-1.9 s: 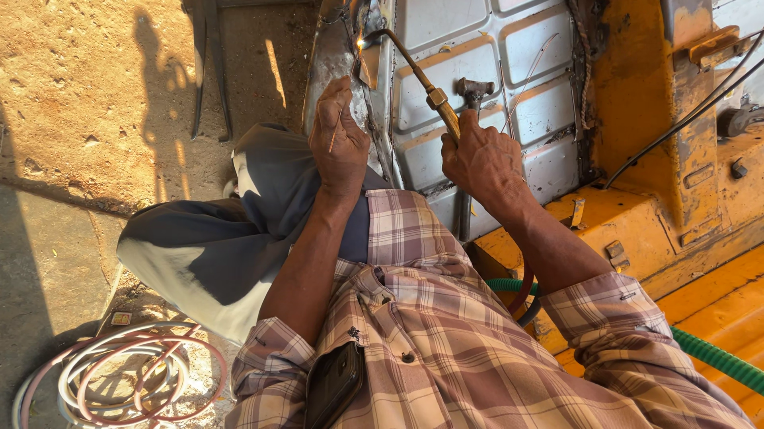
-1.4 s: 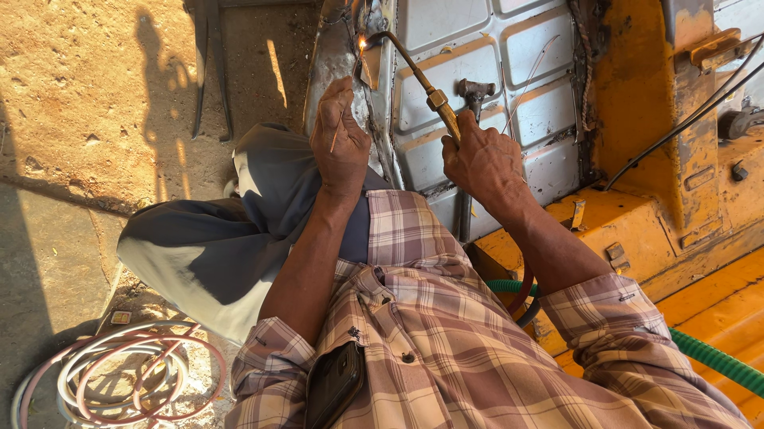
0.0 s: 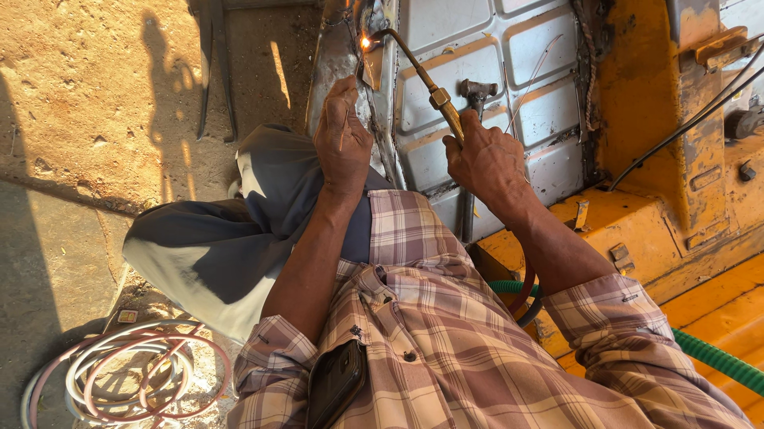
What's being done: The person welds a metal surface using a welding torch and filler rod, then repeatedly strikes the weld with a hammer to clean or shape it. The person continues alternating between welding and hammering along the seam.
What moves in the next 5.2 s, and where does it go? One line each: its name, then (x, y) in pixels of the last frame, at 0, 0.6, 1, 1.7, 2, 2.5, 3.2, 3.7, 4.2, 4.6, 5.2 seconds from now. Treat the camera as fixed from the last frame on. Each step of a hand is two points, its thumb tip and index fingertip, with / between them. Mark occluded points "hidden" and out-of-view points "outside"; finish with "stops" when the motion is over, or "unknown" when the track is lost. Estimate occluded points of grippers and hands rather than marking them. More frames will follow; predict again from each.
brass gas welding torch: (439, 99) (440, 99) (440, 101) (441, 102) (440, 104) (440, 104) (439, 105) (476, 117) (453, 131) (433, 128) (425, 124)
thin wire filler rod: (347, 112) (349, 110) (349, 110) (349, 111) (349, 113) (349, 112) (347, 112) (344, 123) (352, 127) (363, 124) (370, 126)
left hand: (355, 104)/(355, 95) (355, 102)/(357, 95) (355, 103)/(357, 95) (357, 102)/(358, 95) (356, 102)/(359, 96) (353, 105)/(359, 95) (356, 100)/(359, 95) (354, 106)/(357, 99) (361, 111)/(370, 106) (359, 121)/(374, 110) (371, 118)/(376, 115)
right hand: (450, 144)/(464, 130) (449, 144)/(463, 126) (448, 146)/(465, 131) (447, 147)/(464, 131) (448, 148)/(465, 132) (448, 147)/(466, 134) (447, 149)/(465, 133) (473, 162)/(485, 143) (456, 174)/(467, 157) (442, 169)/(451, 151) (434, 166)/(444, 145)

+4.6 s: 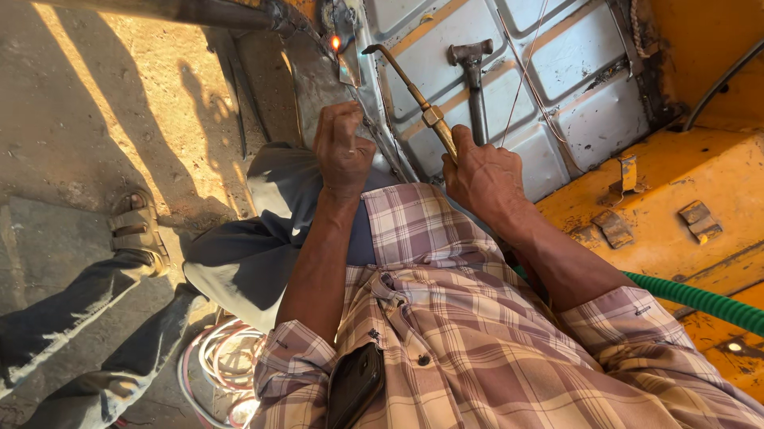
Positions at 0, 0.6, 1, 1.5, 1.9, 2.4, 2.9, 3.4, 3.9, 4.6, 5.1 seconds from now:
brass gas welding torch: (433, 116) (426, 112) (422, 109) (419, 107) (433, 112) (442, 170) (409, 187) (410, 196) (411, 191) (411, 208) (410, 199)
thin wire filler rod: (352, 133) (359, 134) (366, 134) (393, 155) (417, 174) (448, 198) (408, 217) (409, 228) hidden hidden hidden
small dark metal hammer: (476, 100) (476, 100) (476, 100) (476, 100) (476, 100) (476, 100) (477, 107) (405, 87) (401, 42) (408, 54) (415, 49)
left hand: (350, 128)/(357, 118) (361, 123)/(361, 123) (356, 119)/(359, 124) (357, 117)/(359, 120) (348, 145)/(347, 141) (463, 168)/(442, 171) (435, 185)/(414, 183) (437, 188)/(412, 177) (439, 194)/(411, 184) (437, 198)/(410, 194) (442, 195)/(414, 187)
right hand: (450, 159)/(459, 136) (442, 156)/(452, 129) (435, 156)/(447, 129) (430, 152)/(444, 133) (439, 169)/(455, 127) (457, 219)/(484, 178) (472, 130)/(492, 123) (426, 118)/(420, 79) (429, 98)/(417, 57) (432, 103)/(417, 73) (446, 99)/(428, 51)

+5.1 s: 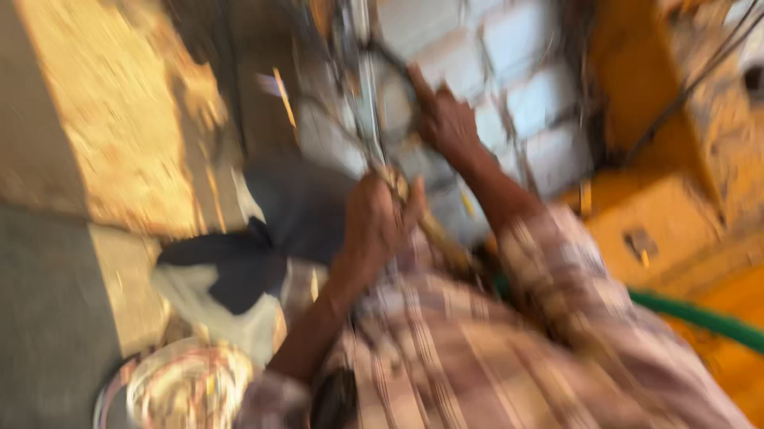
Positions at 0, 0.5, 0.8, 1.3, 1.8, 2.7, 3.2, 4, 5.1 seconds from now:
brass gas welding torch: (398, 185) (439, 155) (442, 131) (411, 122) stops
thin wire filler rod: hidden hidden hidden hidden (313, 127) (318, 108) stops
small dark metal hammer: (400, 67) (447, 108) stops
left hand: (427, 180)/(401, 175) (457, 160)/(439, 160) (390, 141)/(387, 130) (306, 120)/(300, 111) (314, 112)/(312, 109) (318, 112)/(318, 112) stops
right hand: (425, 113)/(412, 69) (450, 204)/(453, 174) (444, 170)/(462, 164) (418, 160)/(436, 172) (421, 156)/(436, 162) stops

